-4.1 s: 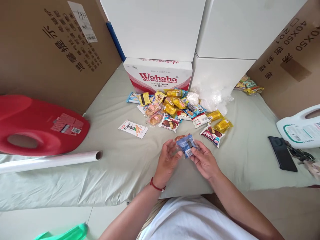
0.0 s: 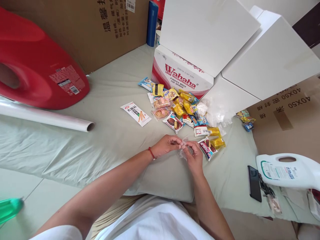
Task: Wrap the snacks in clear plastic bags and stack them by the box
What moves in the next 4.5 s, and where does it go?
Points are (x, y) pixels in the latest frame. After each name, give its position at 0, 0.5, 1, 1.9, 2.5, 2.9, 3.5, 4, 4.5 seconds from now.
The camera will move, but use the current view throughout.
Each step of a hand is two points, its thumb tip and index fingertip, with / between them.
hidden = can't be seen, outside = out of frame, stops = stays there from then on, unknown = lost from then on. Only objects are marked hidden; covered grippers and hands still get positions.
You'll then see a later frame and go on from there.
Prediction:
clear plastic bag: (183, 149) (180, 150) (179, 149) (189, 152) (188, 151) (187, 153) (178, 158) (179, 162) (179, 161)
bunch of assorted snack packets: hidden hidden hidden (140, 63) (140, 63) (140, 63) (140, 63) (136, 66) (161, 92)
left hand: (184, 148)/(182, 146) (176, 131)/(173, 133) (177, 133)/(175, 135) (175, 129)/(169, 134) (175, 128)/(171, 132) (150, 135)/(146, 139) (135, 104)/(136, 104) (141, 79)/(141, 79) (155, 105)/(151, 105)
right hand: (184, 146)/(184, 144) (194, 144)/(194, 147) (188, 145)/(190, 139) (219, 160)/(218, 159) (175, 163)/(172, 157) (176, 160)/(172, 160) (197, 172)/(193, 170) (203, 174)/(200, 172) (201, 177)/(198, 175)

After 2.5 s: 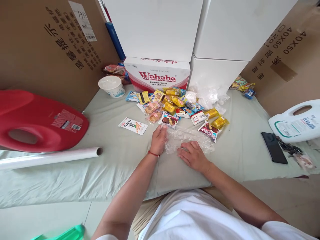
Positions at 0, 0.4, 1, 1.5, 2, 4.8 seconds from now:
clear plastic bag: (189, 140) (188, 142) (176, 150) (184, 153) (183, 152) hidden
bunch of assorted snack packets: (116, 70) (116, 70) (116, 70) (114, 84) (134, 96) (161, 105)
left hand: (168, 124)/(168, 129) (146, 139)/(146, 144) (125, 118)/(126, 118) (125, 94)/(125, 93) (136, 112)/(135, 113) unknown
right hand: (181, 155)/(177, 151) (179, 152)/(176, 153) (197, 156)/(193, 155) (208, 156)/(206, 156) (206, 159)/(204, 158) (244, 91)/(241, 90)

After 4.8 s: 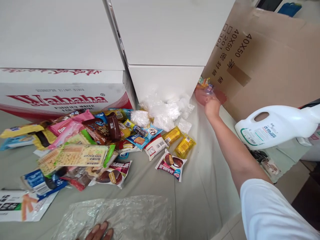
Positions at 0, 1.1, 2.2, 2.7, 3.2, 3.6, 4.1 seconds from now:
clear plastic bag: hidden (119, 235) outside outside outside outside outside
right hand: (207, 99)/(204, 97) (183, 160)/(180, 157) outside outside (139, 232)/(152, 217) (149, 221)/(156, 213) (178, 192)/(179, 189)

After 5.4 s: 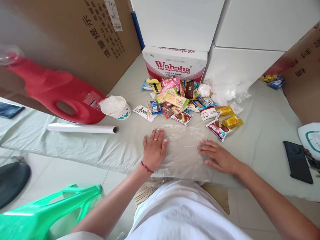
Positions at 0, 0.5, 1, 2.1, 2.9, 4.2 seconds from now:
green-edged cracker packet: (177, 100) (177, 100) (184, 92) (174, 147) stops
green-edged cracker packet: (164, 97) (164, 97) (164, 97) (164, 97) (170, 110) hidden
left hand: (165, 140)/(164, 130) (164, 138)/(164, 128) (163, 138)/(164, 127) (160, 137)/(163, 127) (161, 136)/(164, 126) (150, 133)/(154, 126)
right hand: (206, 162)/(198, 154) (197, 128)/(192, 126) (188, 96)/(188, 98) (173, 146)/(172, 138) (169, 109)/(168, 106) (180, 136)/(180, 139)

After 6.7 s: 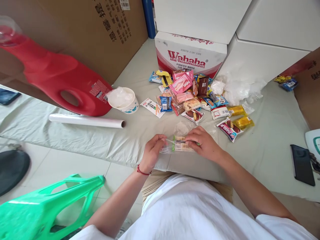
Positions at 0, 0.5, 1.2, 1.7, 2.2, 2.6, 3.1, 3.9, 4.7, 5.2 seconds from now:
clear plastic bag: (182, 141) (182, 144) (184, 145) (183, 141) (183, 142) (190, 140) (188, 140) (190, 140) (190, 141) (187, 139)
left hand: (164, 138)/(167, 139) (170, 143)/(169, 143) (171, 143)/(182, 144) (160, 144)/(158, 147) (181, 174)/(191, 174) (177, 142)/(178, 138) (176, 144)/(179, 139) (178, 129)/(174, 127) (178, 126)/(173, 113) (158, 114)/(161, 117)
right hand: (186, 142)/(183, 142) (187, 136)/(182, 137) (188, 136)/(182, 138) (187, 135)/(184, 137) (187, 133)/(185, 136) (201, 127)/(200, 130) (180, 122)/(180, 123) (186, 124)/(185, 126) stops

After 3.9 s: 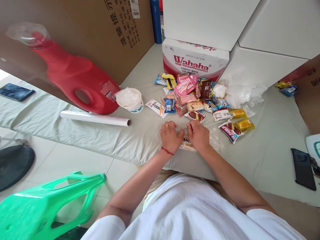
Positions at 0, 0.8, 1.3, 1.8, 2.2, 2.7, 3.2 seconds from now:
clear plastic bag: (193, 140) (193, 141) (189, 138) (192, 138) (193, 145) (194, 145) (199, 145)
green-edged cracker packet: (189, 143) (187, 143) (187, 142) (191, 144) (189, 144) (189, 144) (195, 144)
left hand: (181, 129)/(177, 127) (181, 126)/(177, 114) (162, 114)/(165, 117) (183, 142)/(188, 138) (169, 141)/(174, 140) (174, 138)/(173, 140) (186, 139)/(187, 138)
right hand: (189, 124)/(188, 126) (188, 126)/(186, 127) (188, 126)/(187, 127) (190, 125)/(188, 125) (186, 149)/(177, 146) (184, 156)/(179, 149) (214, 140)/(208, 139)

